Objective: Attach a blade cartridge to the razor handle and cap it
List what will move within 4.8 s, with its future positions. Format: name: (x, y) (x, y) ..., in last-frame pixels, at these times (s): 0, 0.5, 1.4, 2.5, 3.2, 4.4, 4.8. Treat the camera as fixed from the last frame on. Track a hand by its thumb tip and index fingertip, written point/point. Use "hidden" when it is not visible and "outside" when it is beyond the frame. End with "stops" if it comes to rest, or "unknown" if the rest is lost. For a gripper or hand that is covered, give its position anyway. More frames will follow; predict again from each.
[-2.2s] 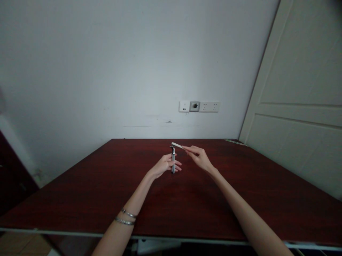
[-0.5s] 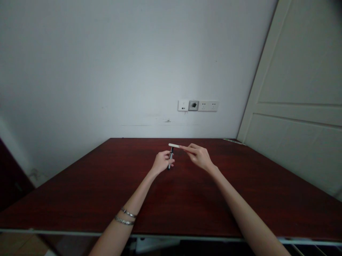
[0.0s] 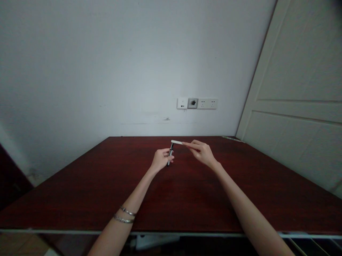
white toothbrush: (187, 144) (189, 148) (180, 154) (180, 154) (177, 158) (177, 160) (173, 165)
right hand: (190, 147)/(183, 143) (189, 146)/(187, 153) (180, 154)/(179, 161) (180, 152)/(178, 159) (178, 156)/(176, 163) (176, 153)/(174, 160) (173, 159)/(172, 166)

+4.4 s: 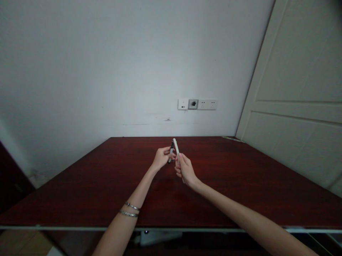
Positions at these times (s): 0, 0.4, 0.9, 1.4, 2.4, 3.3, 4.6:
white toothbrush: (179, 159) (176, 163) (181, 150) (189, 150) (190, 149) (192, 142) (187, 144)
right hand: (178, 152)/(177, 159) (176, 158)/(175, 165) (182, 149)/(180, 156) (195, 150)/(187, 148) (193, 148)/(184, 147) (195, 143)/(187, 140) (186, 144)/(184, 145)

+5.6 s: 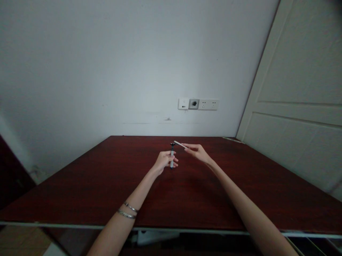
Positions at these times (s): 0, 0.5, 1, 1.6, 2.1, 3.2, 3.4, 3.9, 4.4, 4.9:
right hand: (185, 149)/(181, 144) (186, 148)/(183, 144) (185, 150)/(181, 144) (188, 147)/(182, 143) (188, 150)/(181, 146) (184, 143)/(180, 138) (184, 144)/(179, 139) (183, 144)/(179, 139) (183, 147)/(178, 142) (179, 149)/(182, 153)

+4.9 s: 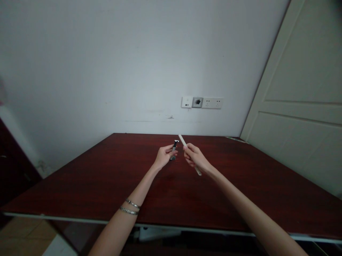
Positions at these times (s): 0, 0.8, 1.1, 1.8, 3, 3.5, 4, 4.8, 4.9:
white toothbrush: (189, 152) (185, 158) (181, 162) (178, 164) (187, 147) (189, 147) stops
right hand: (183, 147)/(185, 152) (182, 150)/(183, 158) (180, 153)/(180, 161) (175, 155)/(174, 163) (187, 146)/(179, 144) (189, 146)/(182, 144) (191, 144)/(184, 142) (191, 142)/(185, 139) (189, 144)/(183, 141)

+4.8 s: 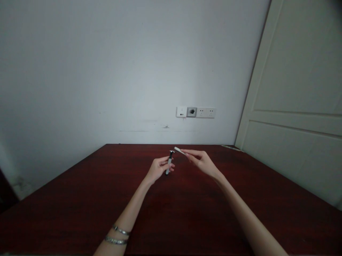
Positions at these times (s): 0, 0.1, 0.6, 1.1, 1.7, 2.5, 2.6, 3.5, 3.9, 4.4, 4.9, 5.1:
white toothbrush: (187, 156) (186, 158) (181, 159) (184, 154) (182, 161) (181, 161) (183, 160) (186, 165) (186, 168) (187, 165) (185, 159) (186, 151)
right hand: (187, 155)/(181, 151) (185, 158)/(178, 154) (180, 159)/(173, 153) (185, 155)/(180, 150) (183, 160)/(178, 153) (181, 162)/(175, 155) (182, 161)/(176, 154) (188, 168)/(180, 162) (187, 168)/(178, 163) (188, 167)/(181, 161) (184, 160)/(179, 153) (185, 152)/(179, 147)

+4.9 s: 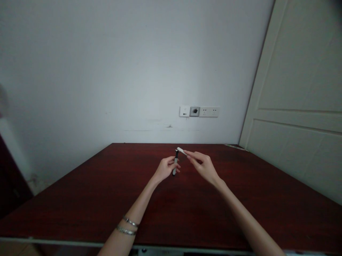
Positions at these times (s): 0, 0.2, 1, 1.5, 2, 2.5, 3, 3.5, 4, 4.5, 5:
grey and black razor handle: (176, 162) (175, 162) (175, 162) (172, 160) (167, 157) (167, 157) (168, 157) (168, 158) (169, 158) stops
white toothbrush: (190, 156) (191, 150) (188, 149) (191, 151) (197, 161) (195, 163) (193, 173) (191, 174) (194, 184) stops
left hand: (179, 164)/(179, 161) (179, 164)/(178, 162) (179, 162)/(177, 161) (176, 160)/(175, 158) (171, 157)/(170, 155) (171, 157)/(170, 155) (172, 158)/(171, 156) (172, 158)/(171, 156) (173, 158)/(172, 157) (173, 159)/(172, 157) (173, 161)/(173, 159)
right hand: (189, 158)/(184, 151) (190, 150)/(184, 145) (185, 149)/(180, 146) (187, 151)/(182, 148) (191, 159)/(187, 154) (190, 161)/(188, 159) (189, 169)/(189, 169) (188, 170)/(188, 171) (183, 165)/(184, 166) (172, 165)/(172, 166) (170, 166)/(173, 167)

